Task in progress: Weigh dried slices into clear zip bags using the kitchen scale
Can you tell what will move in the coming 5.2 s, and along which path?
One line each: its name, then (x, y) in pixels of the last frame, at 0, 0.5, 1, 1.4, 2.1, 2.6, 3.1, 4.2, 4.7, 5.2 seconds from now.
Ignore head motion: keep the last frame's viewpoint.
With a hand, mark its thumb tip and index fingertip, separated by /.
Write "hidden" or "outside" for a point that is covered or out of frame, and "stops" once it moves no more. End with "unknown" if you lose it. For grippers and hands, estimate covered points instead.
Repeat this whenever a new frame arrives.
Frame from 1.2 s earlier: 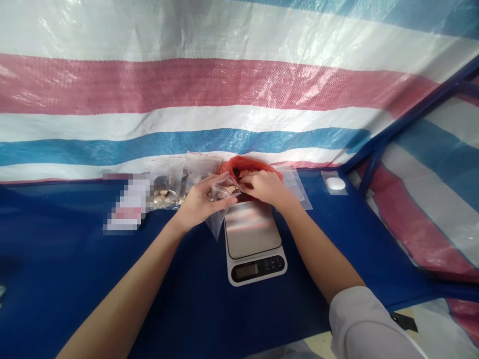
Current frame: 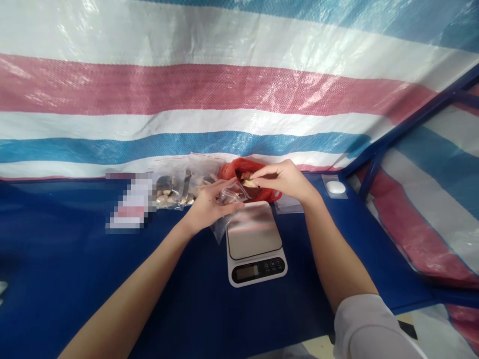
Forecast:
clear zip bag with dried slices: (228, 206) (229, 211) (226, 203) (220, 201) (217, 200) (219, 201) (220, 203) (220, 202) (223, 205) (226, 210)
pale dried slice: (251, 183) (233, 197) hidden hidden hidden hidden hidden hidden hidden hidden
pale dried slice: hidden hidden hidden hidden hidden hidden hidden (250, 180) (250, 179) (233, 193)
left hand: (245, 205)/(240, 179) (249, 208)/(245, 181) (243, 204)/(238, 176) (237, 198)/(234, 171) (235, 197)/(230, 171) (235, 198)/(231, 171) (237, 198)/(233, 173) (238, 198)/(234, 174) (240, 202)/(237, 176) (248, 208)/(246, 186)
right hand: (252, 182)/(246, 181) (239, 194)/(231, 201) (256, 182)/(249, 181) (265, 181)/(257, 180) (248, 180)/(243, 177) (253, 181)/(247, 178) (249, 183)/(248, 183) (253, 179)/(248, 181) (253, 174)/(248, 180) (238, 195)/(233, 202)

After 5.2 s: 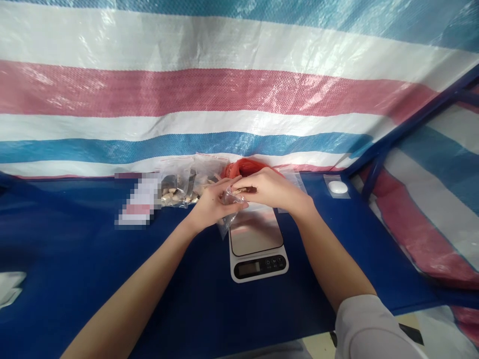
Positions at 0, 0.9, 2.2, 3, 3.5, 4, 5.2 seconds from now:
clear zip bag with dried slices: (229, 207) (249, 218) (256, 216) stops
left hand: (250, 205)/(248, 184) (251, 224)/(241, 184) (220, 233)/(218, 213) unknown
right hand: (240, 193)/(235, 200) (251, 204)/(246, 204) (293, 218)/(287, 209) (292, 220)/(286, 206) (292, 220)/(286, 206) (297, 217)/(290, 211) (281, 212)/(276, 206)

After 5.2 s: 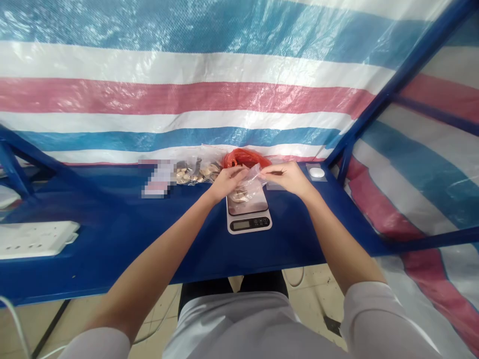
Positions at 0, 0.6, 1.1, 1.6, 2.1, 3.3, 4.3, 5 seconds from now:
clear zip bag with dried slices: (245, 189) (248, 187) (245, 189) (245, 193) (246, 196) (246, 199) stops
left hand: (252, 170)/(252, 172) (246, 169)/(243, 174) (239, 164)/(238, 169) (236, 170)/(236, 174) (235, 173)/(235, 177) (236, 175)/(235, 180) (239, 177)/(237, 182) (245, 176)/(240, 179)
right hand: (260, 176)/(258, 175) (257, 162)/(258, 157) (255, 164)/(256, 167) (256, 168)/(256, 172) (254, 170)/(254, 175) (252, 173)/(252, 177) (253, 173)/(251, 179) (252, 174)/(251, 181)

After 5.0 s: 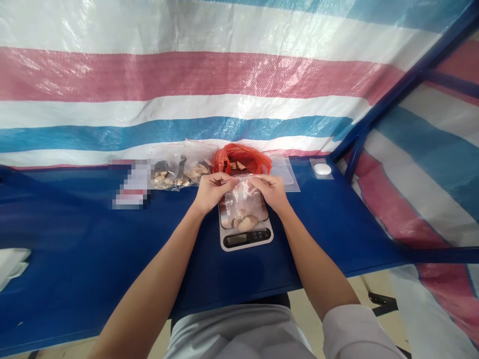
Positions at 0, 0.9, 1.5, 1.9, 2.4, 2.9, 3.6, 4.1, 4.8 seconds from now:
clear zip bag with dried slices: (243, 206) (242, 209) (241, 207) (242, 208) (244, 209) (244, 209) (242, 209) (242, 206) (237, 197)
left hand: (240, 181)/(235, 184) (244, 182)/(241, 182) (240, 182)/(238, 182) (238, 182)/(238, 185) (238, 182)/(235, 188) (239, 183)/(238, 185) (236, 182)/(235, 182) (234, 179)/(234, 186) (223, 172)/(225, 181)
right hand: (249, 178)/(248, 186) (248, 181)/(248, 191) (247, 180)/(246, 183) (248, 181)/(247, 186) (246, 181)/(246, 184) (244, 183)/(244, 187) (248, 181)/(246, 187) (252, 178)/(250, 185) (243, 189)/(241, 187)

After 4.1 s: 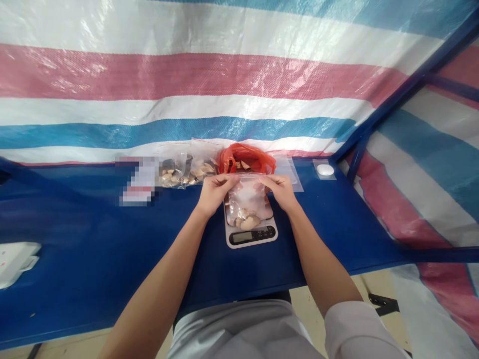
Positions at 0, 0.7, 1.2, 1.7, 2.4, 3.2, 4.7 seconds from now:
clear zip bag with dried slices: (247, 203) (243, 195) (217, 172) (182, 154) (183, 162) (177, 163) (171, 163)
left hand: (241, 178)/(240, 184) (230, 170)/(231, 179) (199, 154)/(202, 159) (187, 173)/(177, 144) (168, 166)/(178, 153) (179, 173)/(179, 161) (216, 207)/(216, 191)
right hand: (258, 177)/(255, 184) (249, 187)/(247, 186) (230, 173)/(230, 172) (177, 140)/(179, 141) (193, 172)/(191, 166) (188, 177)/(186, 164) (272, 196)/(268, 187)

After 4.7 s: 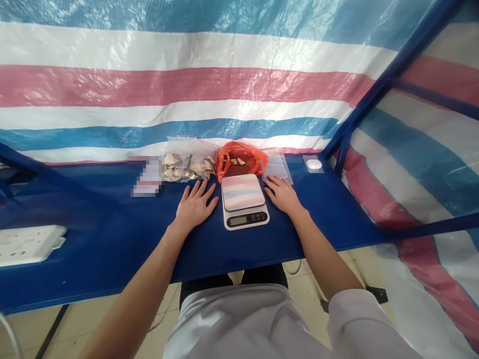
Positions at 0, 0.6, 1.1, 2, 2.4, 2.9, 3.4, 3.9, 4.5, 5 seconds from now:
empty clear zip bag: (278, 168) (278, 168) (278, 168) (275, 170) (264, 171) (243, 182) (229, 177) (224, 176) (227, 179) (229, 181)
right hand: (266, 189)/(262, 181) (266, 188)/(262, 181) (269, 179)/(266, 171) (280, 165)/(278, 167) (265, 161)/(263, 162) (256, 160)/(257, 161) (234, 161)/(231, 161) (230, 163)/(230, 162) (223, 167)/(225, 167) (227, 167)/(228, 169)

